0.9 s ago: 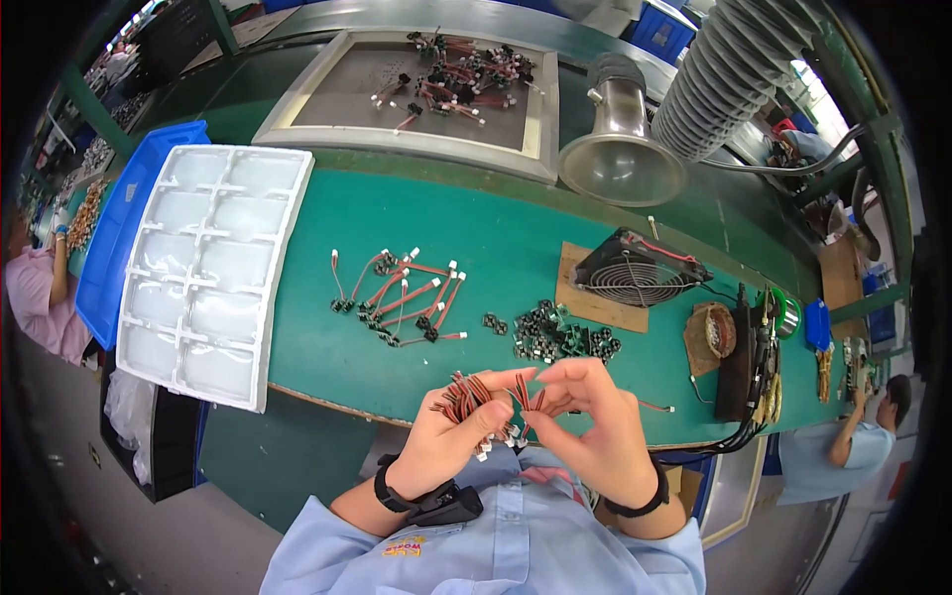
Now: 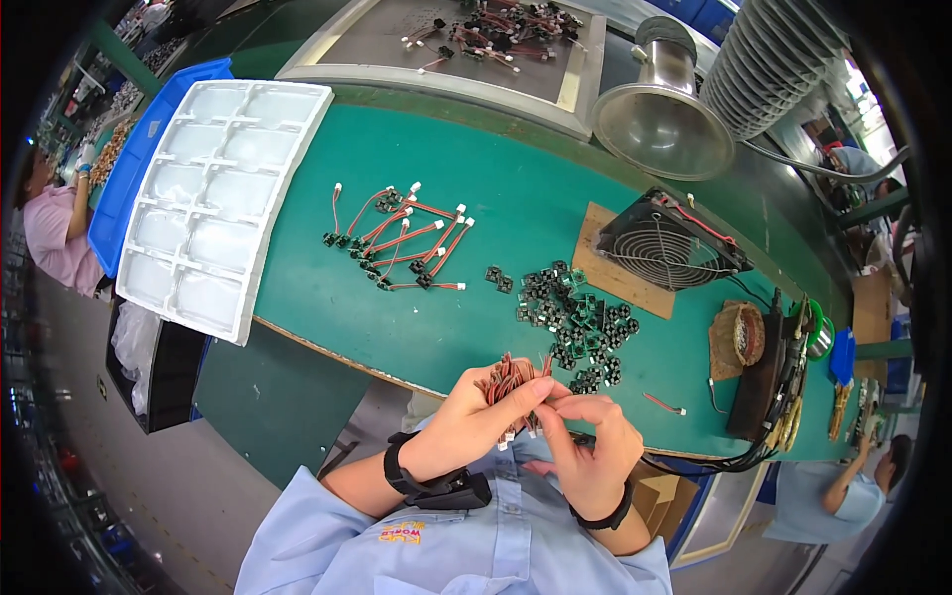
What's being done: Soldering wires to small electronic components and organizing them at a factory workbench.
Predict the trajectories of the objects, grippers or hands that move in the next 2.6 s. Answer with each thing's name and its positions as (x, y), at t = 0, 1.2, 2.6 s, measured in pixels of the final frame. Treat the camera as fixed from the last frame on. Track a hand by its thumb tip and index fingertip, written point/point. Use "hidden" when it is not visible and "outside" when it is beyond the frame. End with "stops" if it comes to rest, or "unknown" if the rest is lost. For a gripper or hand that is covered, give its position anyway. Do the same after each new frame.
bundle of red and black wires with white connectors: (515, 394) (551, 423) (554, 419)
left hand: (544, 381)/(556, 401) (560, 428)/(570, 438) (559, 429)/(573, 428)

